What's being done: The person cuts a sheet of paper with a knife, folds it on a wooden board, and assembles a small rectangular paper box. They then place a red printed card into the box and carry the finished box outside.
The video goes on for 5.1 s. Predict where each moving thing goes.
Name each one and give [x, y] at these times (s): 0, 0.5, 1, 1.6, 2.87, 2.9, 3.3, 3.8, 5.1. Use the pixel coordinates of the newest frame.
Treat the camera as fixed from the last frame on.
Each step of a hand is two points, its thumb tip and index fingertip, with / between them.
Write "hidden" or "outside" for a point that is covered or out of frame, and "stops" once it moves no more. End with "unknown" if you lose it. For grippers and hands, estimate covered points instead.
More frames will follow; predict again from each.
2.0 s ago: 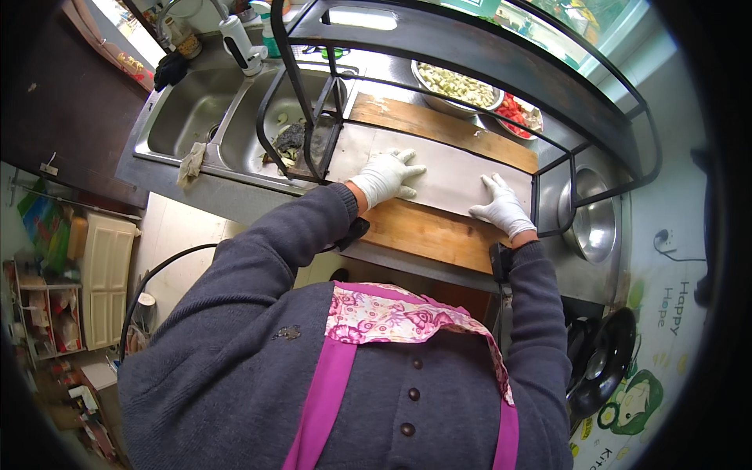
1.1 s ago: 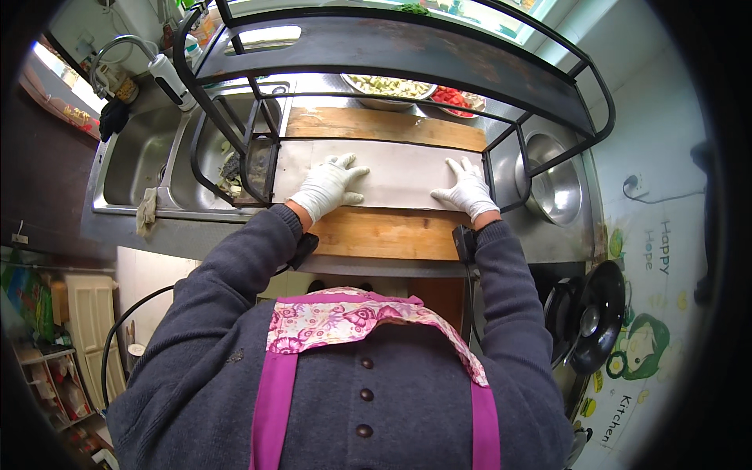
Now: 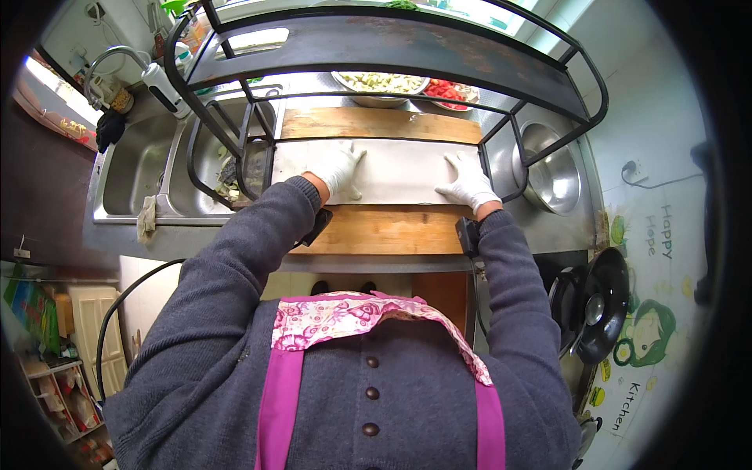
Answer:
long cardboard strip with red printed side: [378, 172] [378, 172] [378, 172] [379, 168] [410, 141] [410, 142] [451, 134] [495, 143] [511, 154]
left hand: [356, 199]/[362, 149] [348, 196]/[346, 156] [320, 169]/[315, 150] [315, 170]/[304, 165] [396, 106]/[407, 111] [395, 108]/[406, 113] [471, 140]/[472, 126] [413, 166]/[422, 164] [442, 201]/[471, 175]
right hand: [435, 187]/[446, 153] [445, 188]/[456, 152] [456, 185]/[465, 158] [445, 186]/[455, 168] [444, 188]/[447, 170] [442, 195]/[446, 170] [428, 188]/[433, 182] [479, 176]/[472, 184] [506, 187]/[499, 192]

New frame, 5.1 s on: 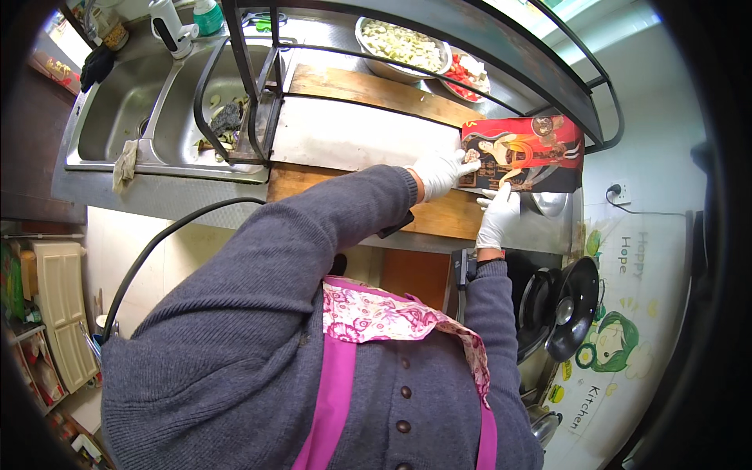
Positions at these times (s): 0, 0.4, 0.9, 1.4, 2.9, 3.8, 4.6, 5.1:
long cardboard strip with red printed side: [519, 154] [519, 154] [514, 154] [508, 152] [493, 164] [487, 158] [495, 155] [545, 263]
left hand: [444, 184]/[476, 165] [435, 188]/[480, 162] [444, 180]/[474, 162] [428, 190]/[463, 162] [430, 181]/[454, 165] [437, 152]/[452, 144] [437, 142]/[456, 135] [466, 193]/[470, 184]
right hand: [508, 182]/[498, 185] [509, 183]/[499, 187] [503, 182]/[493, 188] [494, 181]/[482, 189] [460, 198]/[452, 179] [456, 201]/[447, 182] [532, 176]/[532, 185] [559, 359]/[558, 352]

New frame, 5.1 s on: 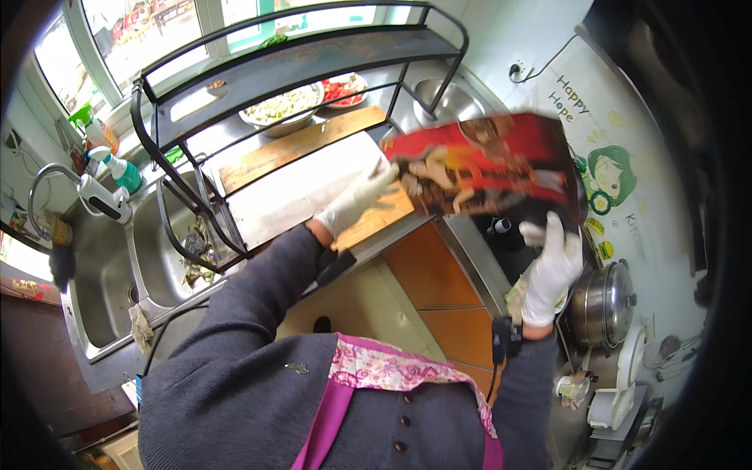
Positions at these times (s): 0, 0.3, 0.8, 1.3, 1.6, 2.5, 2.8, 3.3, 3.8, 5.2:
long cardboard strip with red printed side: [482, 168] [542, 306] [565, 461] outside [596, 446] [572, 408] stops
left hand: [392, 171]/[393, 162] [482, 300]/[492, 283] [551, 433]/[559, 418] [565, 442]/[570, 432] [587, 438]/[590, 437] [560, 415]/[570, 401] [547, 441]/[561, 429] stops
right hand: [551, 218]/[546, 215] [587, 351]/[579, 349] [538, 451]/[539, 442] outside/[551, 464] [575, 442]/[574, 435] [560, 426]/[555, 428] [559, 425]/[554, 428] [557, 426]/[553, 430] [556, 427]/[552, 430] [559, 429]/[558, 427]

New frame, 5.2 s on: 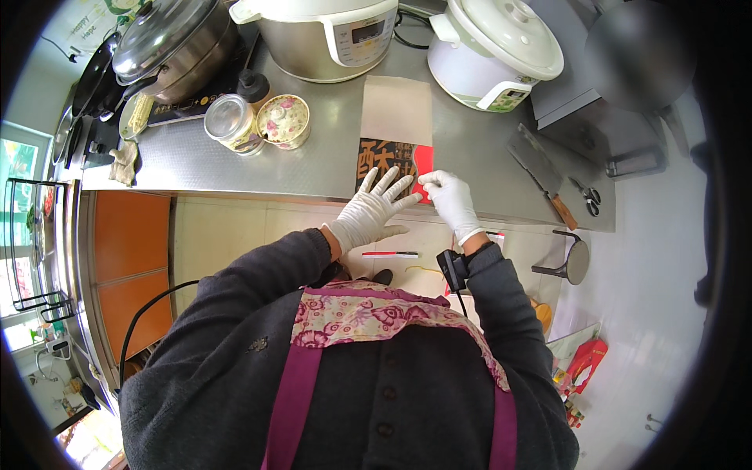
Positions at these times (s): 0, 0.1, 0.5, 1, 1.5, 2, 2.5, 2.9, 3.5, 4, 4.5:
cleaver with wooden handle: [539, 168] [539, 168] [539, 168] [539, 168] [539, 168] [535, 166] [487, 176] [462, 181] [451, 197] [450, 201] [446, 204]
left hand: [407, 228]/[421, 192] [409, 227]/[421, 191] [408, 217]/[422, 181] [359, 208]/[377, 179] [362, 196]/[370, 180] [409, 150]/[414, 121] [410, 137]/[408, 129] [411, 139]/[407, 131] [407, 149]/[427, 137] [410, 147]/[424, 127] unknown
right hand: [428, 183]/[425, 181] [427, 180]/[424, 179] [427, 173]/[427, 168] [395, 183]/[423, 173] [436, 187]/[437, 182] [552, 218]/[556, 201] [511, 210]/[504, 225] [489, 201]/[487, 226] [477, 216]/[476, 235] [478, 222]/[477, 233] [471, 220]/[472, 236]

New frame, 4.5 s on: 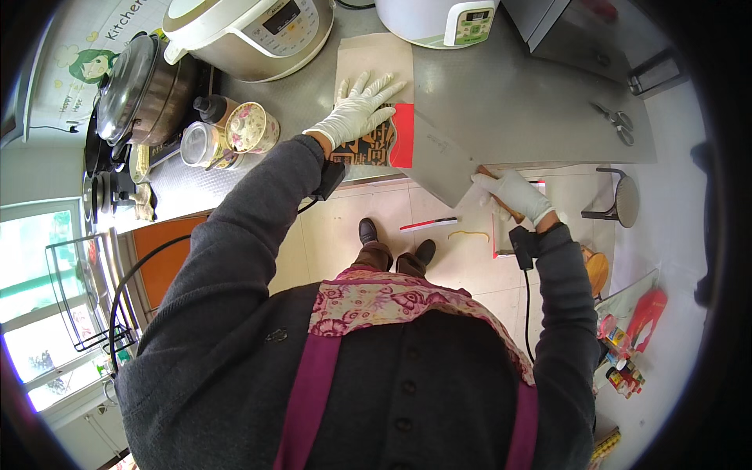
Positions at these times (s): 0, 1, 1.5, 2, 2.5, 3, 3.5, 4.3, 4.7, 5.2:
long cardboard strip with red printed side: [375, 96] [375, 96] [375, 96] [375, 96] [375, 96] [375, 96] [362, 105] [352, 111] stops
cleaver with wooden handle: [441, 164] [415, 179] [400, 182] [389, 187] [410, 208] [471, 190] [444, 128] [400, 191] [383, 205] [378, 205]
right hand: [475, 177]/[484, 194] [449, 188]/[457, 197] [436, 187]/[446, 201] [424, 190]/[438, 209] [465, 222]/[479, 243] [510, 225]/[510, 249] [480, 152]/[488, 183] [432, 170]/[457, 196] [423, 188]/[445, 206] [421, 189]/[443, 210]

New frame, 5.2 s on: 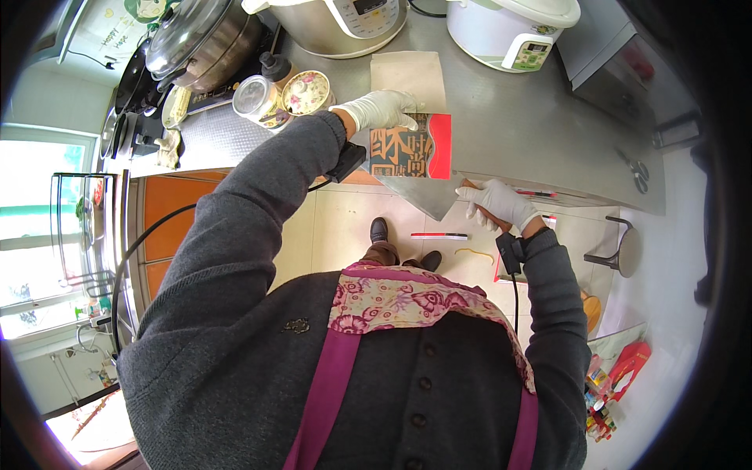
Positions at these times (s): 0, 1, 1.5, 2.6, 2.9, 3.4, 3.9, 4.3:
small rectangular cardboard piece: hidden [339, 143] [259, 200] [117, 239] [115, 206] [116, 179] [110, 183] [111, 182]
cleaver with wooden handle: [423, 192] [532, 129] [478, 187] hidden hidden hidden hidden hidden
left hand: [410, 126]/[419, 107] [347, 144]/[357, 129] [228, 212]/[231, 208] [115, 250]/[120, 248] [108, 233]/[110, 228] [118, 206]/[112, 193] [124, 204]/[118, 185] [117, 202]/[113, 192]
right hand: [458, 188]/[473, 212] [564, 167]/[571, 153] [312, 188]/[306, 185] [119, 229]/[124, 227] [113, 196]/[119, 194] [114, 170]/[119, 169] [108, 177]/[111, 174] [107, 174]/[113, 173]

